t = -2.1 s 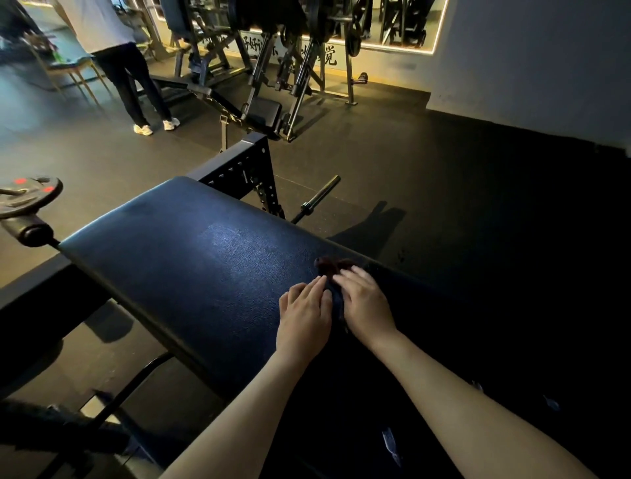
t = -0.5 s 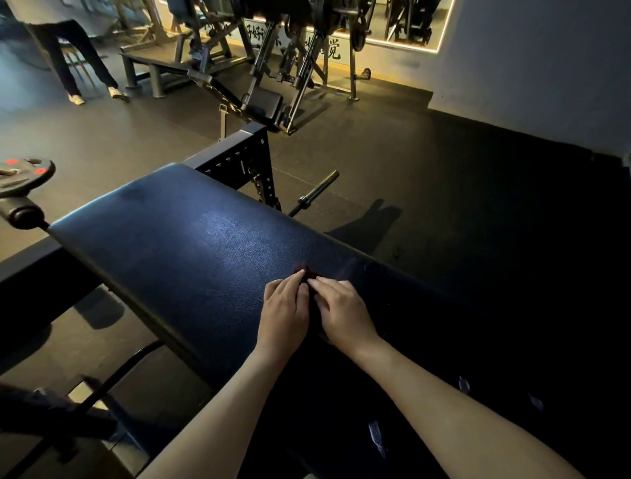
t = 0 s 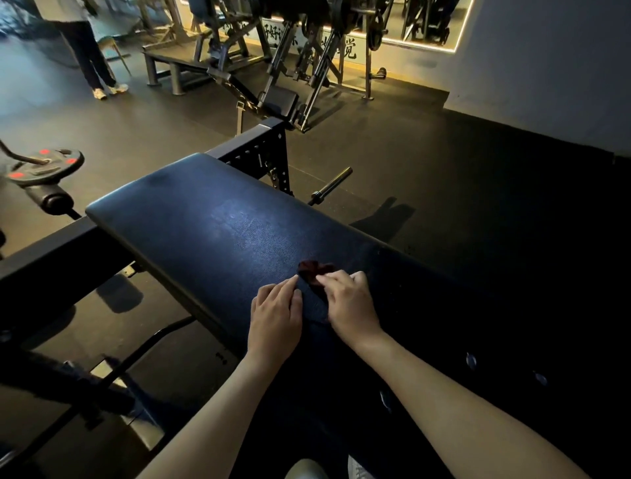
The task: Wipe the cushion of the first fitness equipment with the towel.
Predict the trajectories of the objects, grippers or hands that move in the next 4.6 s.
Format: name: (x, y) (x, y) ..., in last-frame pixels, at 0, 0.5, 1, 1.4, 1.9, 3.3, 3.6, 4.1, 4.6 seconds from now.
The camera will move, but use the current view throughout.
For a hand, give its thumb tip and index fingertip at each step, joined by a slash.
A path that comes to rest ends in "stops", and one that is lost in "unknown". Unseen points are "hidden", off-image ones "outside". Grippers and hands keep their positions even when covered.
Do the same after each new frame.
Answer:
dark red towel: (314, 272) (306, 277) (297, 267) (290, 265) (310, 260) (284, 311) (293, 299) (307, 281) (304, 285)
left hand: (297, 291)/(296, 276) (277, 311)/(276, 295) (277, 299)/(275, 281) (272, 296)/(272, 280) (269, 295)/(269, 279) (267, 301)/(272, 283) (288, 302)/(281, 280) (304, 277)/(304, 272) (280, 282)/(281, 276)
right hand: (331, 285)/(320, 276) (319, 293)/(317, 273) (300, 296)/(295, 279) (305, 271)/(302, 251) (314, 272)/(311, 251) (297, 288)/(292, 278) (308, 283)/(301, 274) (312, 274)/(311, 264) (310, 271)/(309, 263)

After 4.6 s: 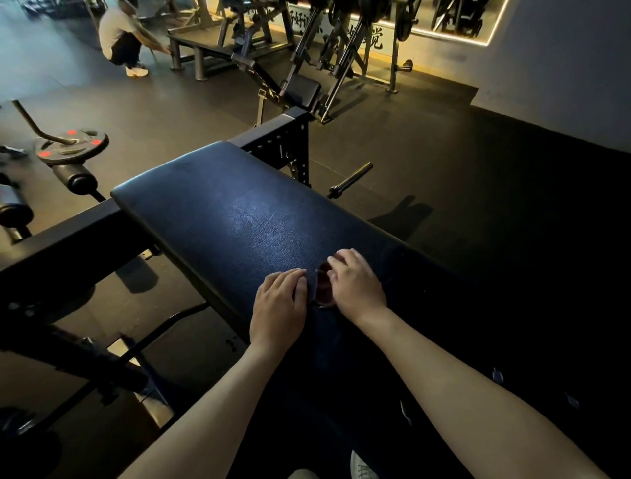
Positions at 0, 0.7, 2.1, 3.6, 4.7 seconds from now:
dark red towel: (324, 283) (309, 292) (265, 302) (252, 321) (295, 341)
left hand: (302, 280)/(303, 272) (295, 282)/(300, 276) (235, 324)/(240, 304) (253, 334)/(249, 306) (293, 349)/(285, 327)
right hand: (332, 270)/(331, 261) (312, 294)/(304, 278) (266, 307)/(265, 288) (278, 363)/(282, 337) (329, 388)/(325, 362)

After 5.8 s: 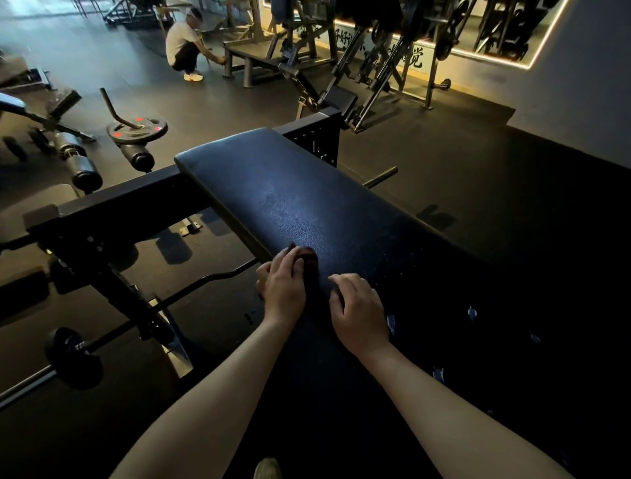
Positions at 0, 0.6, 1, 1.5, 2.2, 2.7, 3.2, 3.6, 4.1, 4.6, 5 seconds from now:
dark red towel: (307, 261) (324, 289) (332, 295) (316, 282) (317, 292) (339, 298) (358, 286) (356, 277) (331, 282) (328, 279) (331, 270)
left hand: (298, 261)/(300, 250) (314, 289)/(319, 277) (333, 307)/(332, 289) (314, 290)/(309, 272) (308, 299)/(304, 282) (338, 313)/(330, 291) (345, 301)/(347, 285) (333, 305)/(331, 285) (323, 305)/(318, 282) (321, 299)/(316, 280) (321, 299)/(320, 279)
right hand: (335, 293)/(332, 280) (333, 308)/(333, 284) (347, 312)/(346, 293) (347, 316)/(343, 295) (338, 321)/(335, 295) (348, 318)/(344, 290) (360, 294)/(363, 263) (361, 297)/(353, 277) (336, 305)/(327, 289) (335, 295)/(325, 282) (330, 295)/(324, 273)

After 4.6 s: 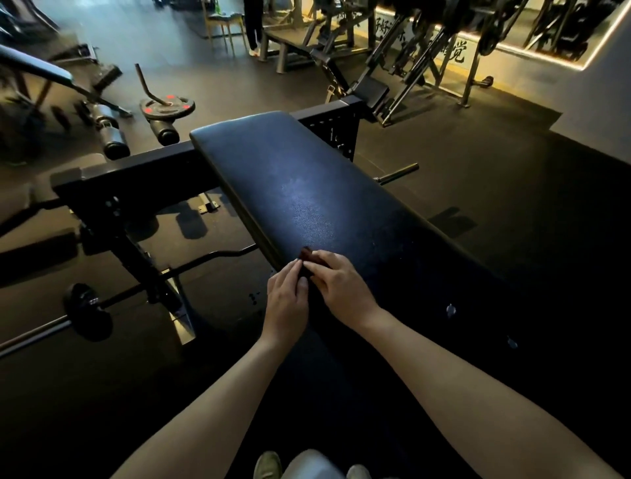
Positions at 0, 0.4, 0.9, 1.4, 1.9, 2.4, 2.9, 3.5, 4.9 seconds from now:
dark red towel: (310, 260) (314, 251) (341, 252) (396, 241) (362, 252) (356, 250) (306, 261) (290, 260) (405, 230)
left hand: (300, 278)/(299, 260) (300, 278)/(302, 259) (320, 266)/(321, 252) (352, 257)/(352, 246) (343, 259)/(343, 248) (341, 257)/(342, 247) (292, 282)/(291, 264) (279, 272)/(283, 256) (377, 233)/(380, 225)
right hand: (313, 276)/(307, 262) (310, 275)/(307, 254) (332, 272)/(332, 256) (390, 257)/(391, 242) (371, 262)/(366, 248) (363, 264)/(359, 247) (310, 280)/(304, 262) (295, 279)/(291, 265) (385, 244)/(392, 232)

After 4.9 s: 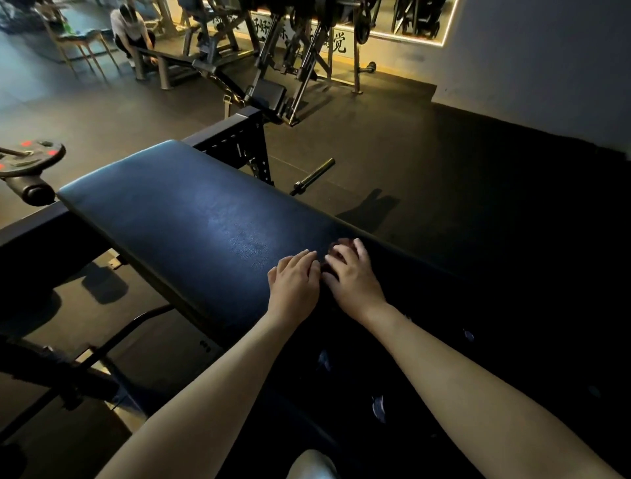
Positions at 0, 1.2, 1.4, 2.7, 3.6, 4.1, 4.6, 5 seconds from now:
dark red towel: (340, 248) (324, 220) (335, 238) (340, 241) (323, 264) (292, 272) (260, 289) (242, 311)
left hand: (314, 261)/(314, 250) (311, 237)/(312, 229) (317, 246)/(316, 239) (335, 255)/(333, 244) (306, 280)/(303, 269) (278, 295)/(275, 283) (241, 334)/(238, 311) (221, 346)/(221, 319)
right hand: (325, 270)/(329, 252) (319, 238)/(316, 227) (339, 245)/(336, 233) (338, 264)/(331, 252) (321, 284)/(316, 272) (293, 297)/(285, 280) (261, 315)/(254, 297) (246, 327)/(243, 305)

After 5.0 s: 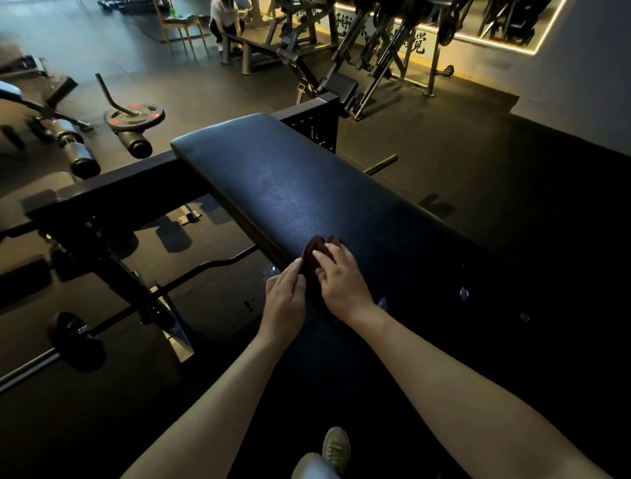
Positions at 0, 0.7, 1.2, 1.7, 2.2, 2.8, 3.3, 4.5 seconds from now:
dark red towel: (317, 254) (332, 282) (343, 298) (355, 309) (361, 311) (380, 313) (391, 311) (377, 312)
left hand: (299, 276)/(300, 257) (334, 298)/(332, 271) (341, 313)/(347, 287) (353, 325)/(356, 297) (355, 325)/(358, 297) (377, 327)/(381, 307) (384, 324)/(389, 301) (368, 336)/(377, 311)
right hand: (320, 267)/(318, 251) (346, 299)/(342, 282) (356, 310)/(354, 299) (368, 320)/(365, 304) (383, 334)/(380, 315) (402, 345)/(402, 326) (402, 342)/(405, 322) (393, 348)/(392, 328)

